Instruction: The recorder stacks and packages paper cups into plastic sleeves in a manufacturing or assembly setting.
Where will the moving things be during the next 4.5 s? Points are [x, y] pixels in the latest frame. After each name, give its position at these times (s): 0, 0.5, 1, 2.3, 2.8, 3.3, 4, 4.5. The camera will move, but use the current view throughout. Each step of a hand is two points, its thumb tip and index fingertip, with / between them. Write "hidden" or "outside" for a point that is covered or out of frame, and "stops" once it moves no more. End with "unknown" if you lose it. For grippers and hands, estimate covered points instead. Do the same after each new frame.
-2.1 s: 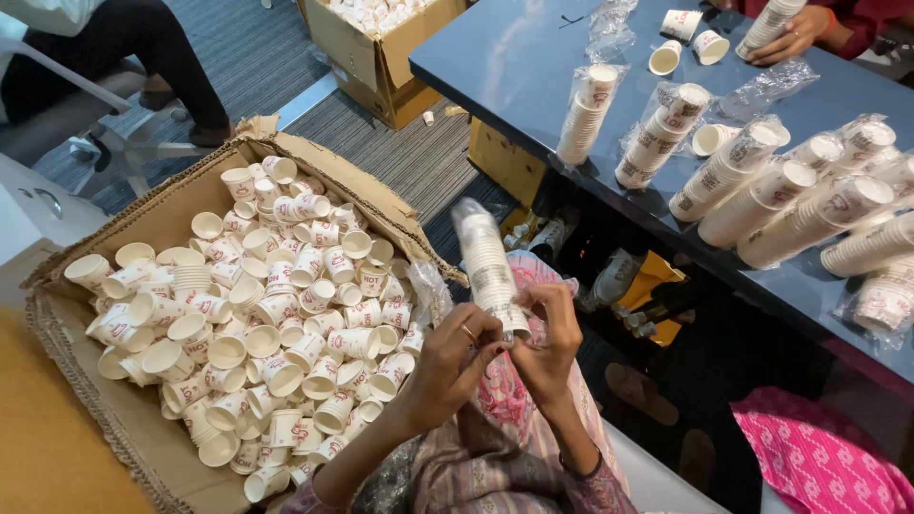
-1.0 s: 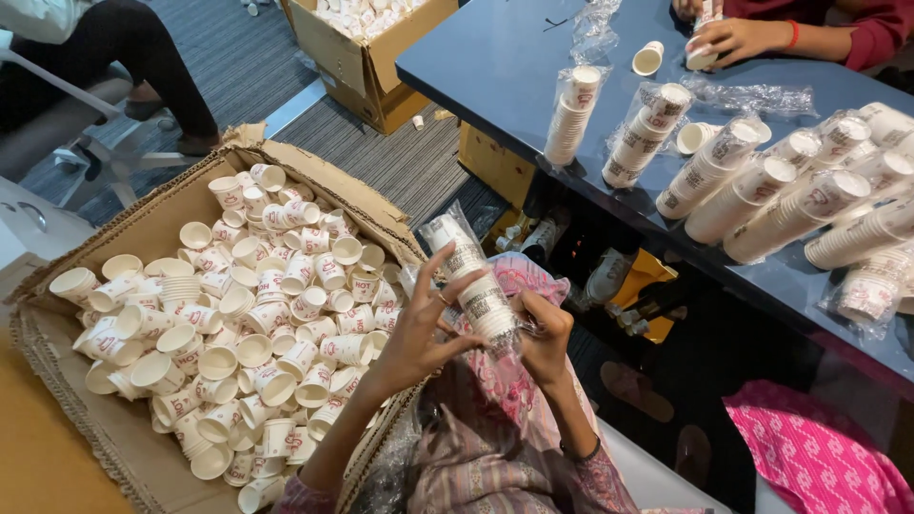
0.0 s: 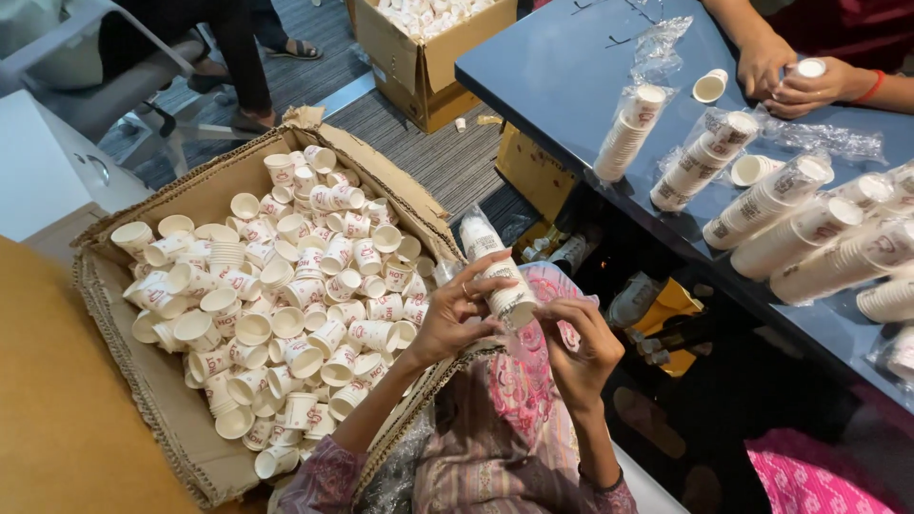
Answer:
paper cup stack in plastic sleeve: [496, 271] [473, 250] [539, 281] [766, 265] hidden hidden hidden hidden
left hand: [504, 328]/[512, 284] [487, 299]/[479, 266] [521, 339]/[555, 324] [517, 331]/[508, 318] [380, 345]/[356, 317] [387, 357]/[366, 316] [370, 337]/[340, 312] [371, 317]/[339, 298]
right hand: [542, 316]/[545, 308] [501, 336]/[492, 312] [561, 300]/[538, 282] [758, 268]/[775, 274] [615, 235]/[630, 233] [412, 368]/[387, 320] [393, 367]/[385, 307] [392, 359]/[386, 329]

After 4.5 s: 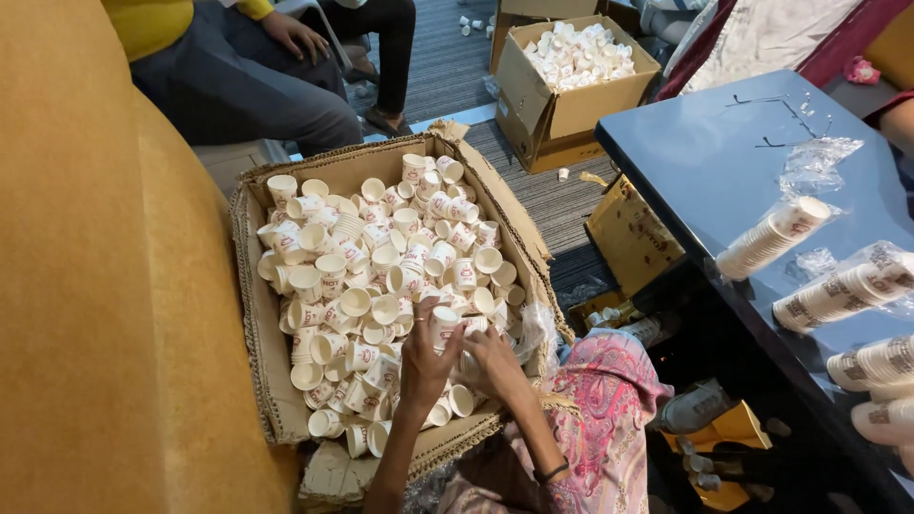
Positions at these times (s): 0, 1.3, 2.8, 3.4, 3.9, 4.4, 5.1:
unwrapped stack of white paper cups: [444, 327] [455, 349] [425, 333] [426, 336] [427, 334] [447, 339] [433, 331]
left hand: [462, 326]/[438, 298] [479, 349]/[459, 325] [443, 329]/[419, 316] [445, 329]/[418, 314] [446, 332]/[417, 318] [465, 340]/[439, 312] [451, 333]/[423, 309]
right hand: [456, 371]/[459, 340] [476, 340]/[451, 314] [448, 386]/[449, 351] [456, 379]/[466, 338] [449, 390]/[452, 358] [517, 307]/[506, 299] [484, 373]/[476, 353]

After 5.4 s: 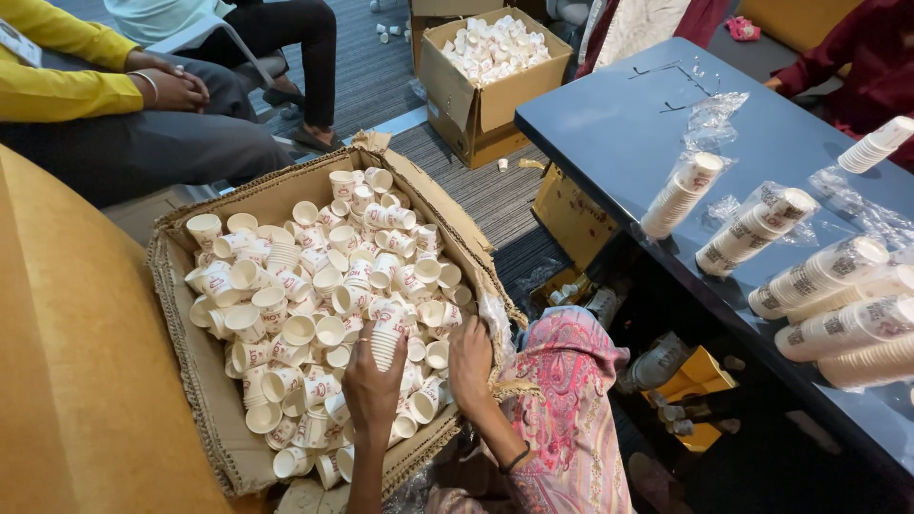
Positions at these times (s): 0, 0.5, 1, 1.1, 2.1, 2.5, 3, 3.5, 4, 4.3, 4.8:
unwrapped stack of white paper cups: [384, 341] [373, 342] [413, 382] [393, 359] [386, 348] [388, 348] [377, 343] [394, 353] [362, 342] [385, 342] [391, 350]
left hand: [402, 338]/[368, 323] [392, 337]/[358, 323] [432, 394]/[419, 333] [412, 372]/[393, 332] [401, 353]/[368, 320] [405, 351]/[381, 318] [390, 342]/[373, 327] [412, 361]/[378, 316] [375, 342]/[349, 328] [398, 347]/[376, 322] [406, 358]/[369, 312]
right hand: [464, 341]/[467, 331] [459, 371]/[458, 351] [427, 351]/[420, 343] [435, 333]/[423, 339] [461, 290]/[458, 278] [422, 319]/[426, 307] [423, 325]/[436, 308] [421, 322]/[421, 315] [413, 399]/[416, 377] [441, 301]/[461, 298] [414, 309]/[417, 302]

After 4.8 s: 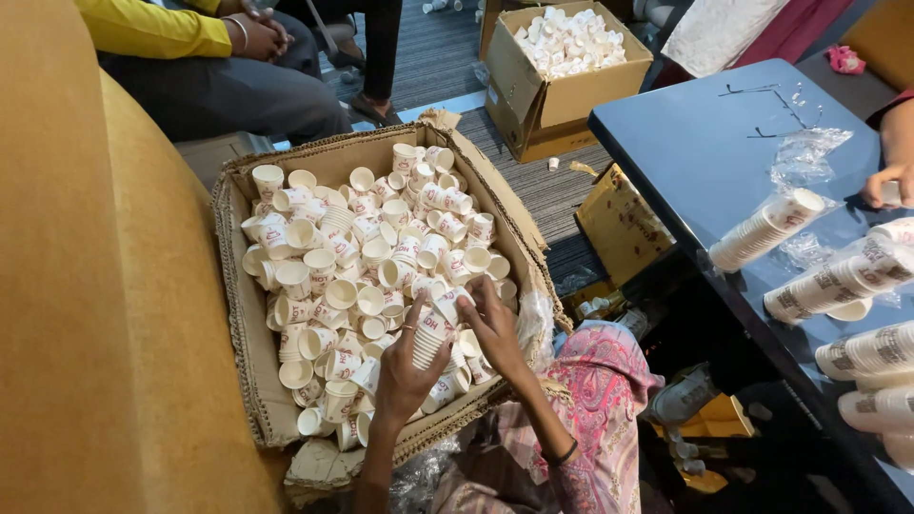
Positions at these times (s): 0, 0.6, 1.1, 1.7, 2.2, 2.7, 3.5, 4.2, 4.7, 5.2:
unwrapped stack of white paper cups: [433, 333] [407, 322] [407, 327] [477, 349] [512, 368] [515, 385] [550, 407] [603, 429] [541, 340] [533, 348]
left hand: [448, 343]/[419, 292] [422, 331]/[391, 302] [423, 326]/[396, 304] [483, 363]/[473, 324] [482, 342]/[478, 339] [389, 330]/[398, 331] [504, 408]/[515, 356] [439, 241]/[427, 215] [460, 253]/[455, 235] [510, 293]/[523, 262]
right hand: [462, 297]/[463, 291] [446, 300]/[451, 265] [453, 357]/[462, 355] [483, 358]/[481, 316] [496, 395]/[508, 341] [507, 409]/[505, 361] [568, 408]/[549, 362] [626, 421]/[599, 388] [569, 364]/[530, 301] [551, 362]/[532, 309]

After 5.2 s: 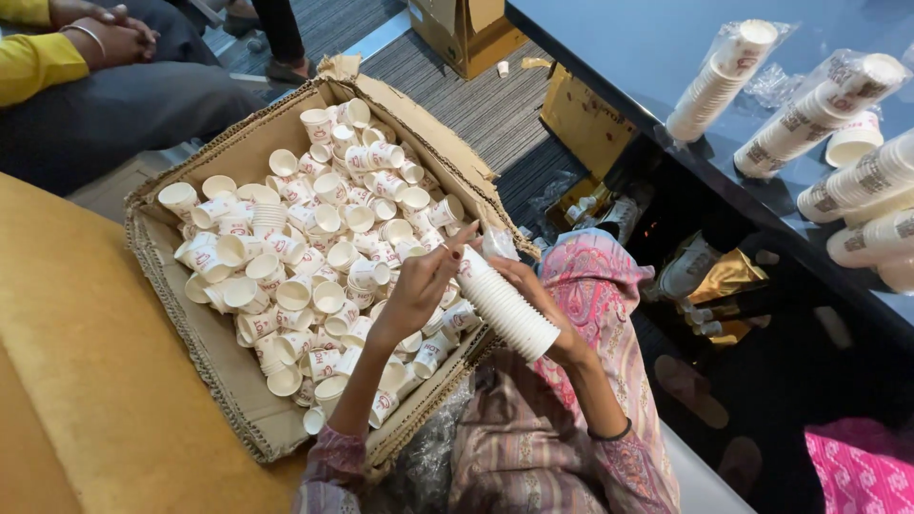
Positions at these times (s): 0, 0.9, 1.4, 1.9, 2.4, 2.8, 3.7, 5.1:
unwrapped stack of white paper cups: [503, 303] [523, 325] [528, 306] [539, 309] [565, 305] [523, 335] [589, 312] [560, 314]
left hand: [463, 253]/[470, 215] [425, 251]/[437, 219] [452, 259]/[450, 230] [474, 276]/[481, 243] [467, 285]/[459, 260] [458, 313]/[499, 272] [446, 301]/[428, 271] [477, 282]/[474, 241]
right hand: [520, 317]/[494, 260] [595, 344]/[502, 298] [546, 321]/[517, 277] [561, 307]/[529, 266] [641, 330]/[550, 264] [585, 348]/[503, 293] [606, 295]/[573, 274] [638, 337]/[550, 275]

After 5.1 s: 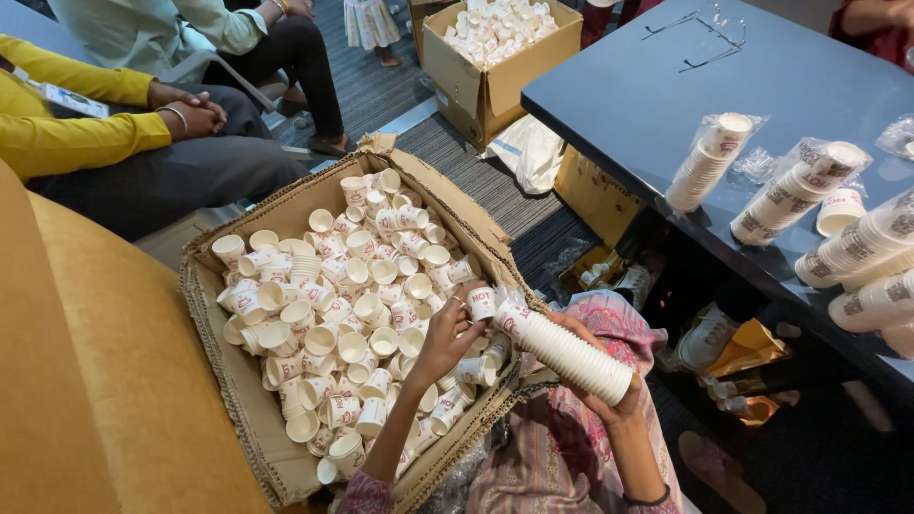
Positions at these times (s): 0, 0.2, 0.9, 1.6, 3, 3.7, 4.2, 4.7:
unwrapped stack of white paper cups: [563, 351] [566, 351] [490, 358] [520, 358] [538, 365] [539, 359] [524, 379] [537, 335]
left hand: [485, 321]/[482, 283] [456, 300]/[469, 281] [470, 319]/[482, 306] [449, 334]/[427, 297] [445, 299]/[464, 278] [433, 315]/[421, 284] [465, 344]/[472, 291] [469, 326]/[451, 287]
right hand: [635, 373]/[554, 316] [637, 375]/[555, 316] [538, 346]/[504, 326] [587, 376]/[511, 328] [614, 383]/[526, 335] [607, 374]/[528, 327] [589, 395]/[508, 337] [596, 354]/[531, 304]

